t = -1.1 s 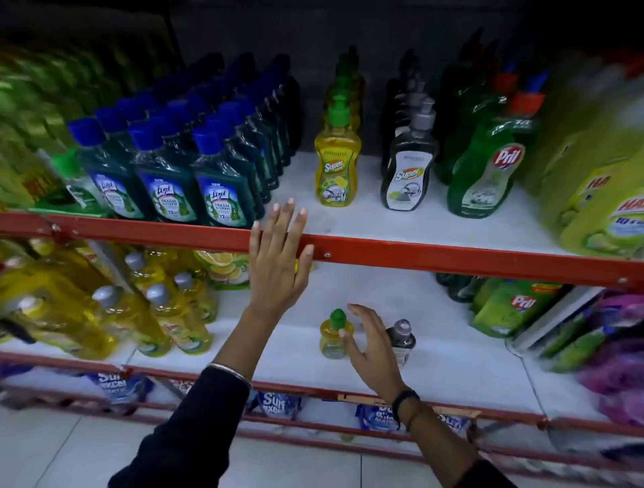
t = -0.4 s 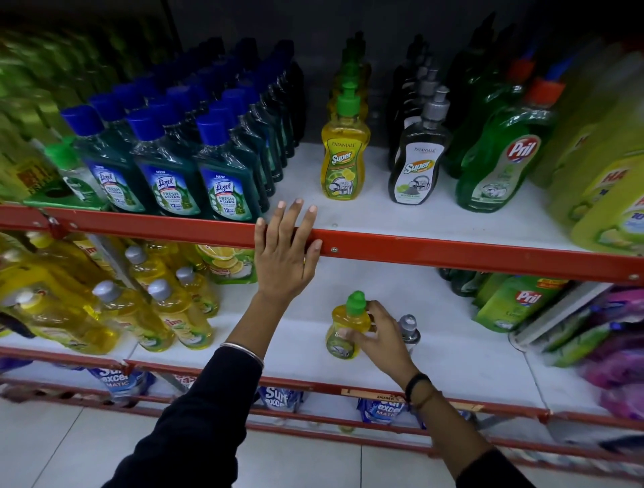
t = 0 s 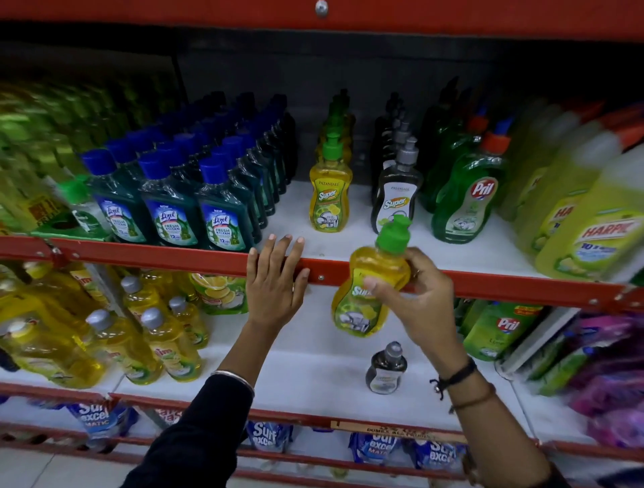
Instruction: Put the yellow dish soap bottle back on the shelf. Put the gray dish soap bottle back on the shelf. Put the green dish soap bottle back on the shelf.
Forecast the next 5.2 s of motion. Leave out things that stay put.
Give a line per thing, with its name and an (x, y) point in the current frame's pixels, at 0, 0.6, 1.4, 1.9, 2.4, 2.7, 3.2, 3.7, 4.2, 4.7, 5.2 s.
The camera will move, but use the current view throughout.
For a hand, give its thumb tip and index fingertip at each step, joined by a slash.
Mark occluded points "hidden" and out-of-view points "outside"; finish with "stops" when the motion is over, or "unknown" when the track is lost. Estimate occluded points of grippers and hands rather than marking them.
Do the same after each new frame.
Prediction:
yellow dish soap bottle with green cap: (370, 284) (330, 213) stops
dark gray dish soap bottle: (386, 369) (386, 369) (386, 369) (388, 371) (422, 291) (435, 207) (402, 222) (411, 219) stops
green Pril dish soap bottle: hidden hidden hidden hidden outside outside outside outside outside outside (549, 215)
left hand: (302, 261)/(292, 235) (302, 261)/(293, 235) (303, 263)/(292, 236) (303, 262)/(290, 236) (303, 261)/(290, 235) (303, 262)/(289, 237) (304, 262)/(291, 238) (411, 232)/(403, 196) (415, 224)/(395, 186) (414, 225)/(395, 188) (413, 228)/(399, 192)
right hand: (366, 278)/(377, 249) (317, 204)/(337, 186) (389, 336)/(391, 321) (391, 387)/(386, 359) (410, 297)/(422, 268) (427, 211)/(443, 187) (392, 222)/(408, 196) (582, 237)/(600, 223) outside outside (509, 205)/(581, 184)

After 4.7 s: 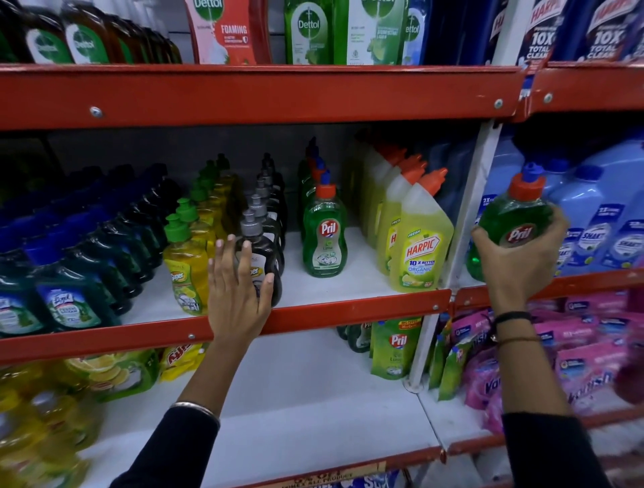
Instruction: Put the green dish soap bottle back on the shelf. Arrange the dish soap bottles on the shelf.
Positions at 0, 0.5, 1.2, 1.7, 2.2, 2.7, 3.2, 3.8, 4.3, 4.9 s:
green Pril dish soap bottle: (513, 226) (355, 245) (327, 252) stops
left hand: (266, 269)/(242, 239) (266, 272)/(246, 242) (278, 286)/(266, 255) (301, 260)/(306, 240) (270, 279)/(285, 261) (201, 249)/(242, 247) (203, 260)/(239, 256) (138, 282)/(184, 267) (96, 265)/(161, 247) (73, 272)/(152, 254)
right hand: (477, 225)/(548, 206) (323, 242)/(379, 217) (352, 224)/(356, 230) (383, 246)/(351, 244) (386, 256)/(362, 255) (289, 263)/(278, 255) (292, 254)/(275, 250) (279, 288)/(271, 268) (198, 265)/(206, 250) (195, 260)/(202, 250)

